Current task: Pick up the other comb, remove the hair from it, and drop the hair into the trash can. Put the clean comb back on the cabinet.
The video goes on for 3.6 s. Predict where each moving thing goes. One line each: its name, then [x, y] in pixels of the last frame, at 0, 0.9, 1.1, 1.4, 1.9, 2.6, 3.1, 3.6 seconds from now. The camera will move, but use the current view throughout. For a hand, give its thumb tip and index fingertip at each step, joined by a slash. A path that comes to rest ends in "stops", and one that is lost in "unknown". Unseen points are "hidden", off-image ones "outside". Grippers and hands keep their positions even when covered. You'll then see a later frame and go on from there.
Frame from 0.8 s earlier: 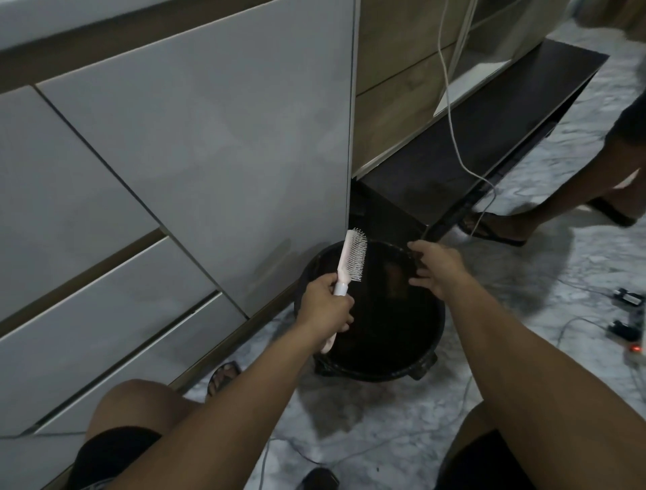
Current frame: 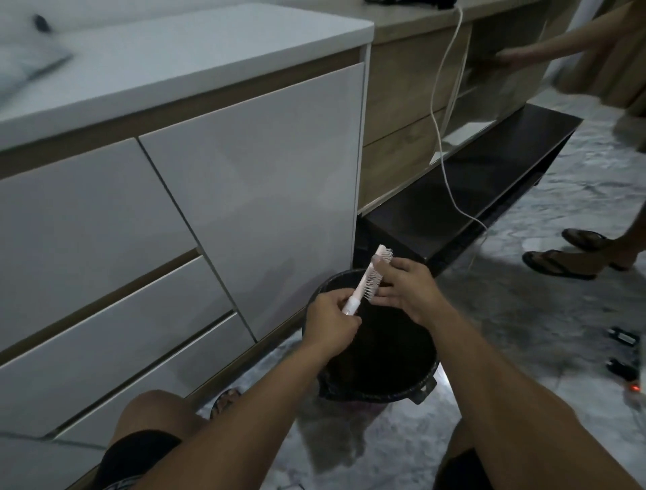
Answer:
pale pink hairbrush: [364, 286] [371, 292] [362, 280] [356, 277] [320, 233] [108, 37] [90, 31] [78, 33]
left hand: [361, 319]/[359, 289] [349, 320]/[363, 304] [348, 304]/[357, 293] [345, 308]/[344, 296] [310, 256]/[310, 260] [86, 85]/[94, 102] [71, 57]/[70, 69] [75, 50]/[31, 59]
right hand: [370, 264]/[376, 264] [412, 246]/[399, 255] [378, 254]/[382, 243] [382, 246]/[379, 243] [345, 212]/[352, 190] [129, 14]/outside [122, 49]/[117, 16] [119, 36]/[118, 25]

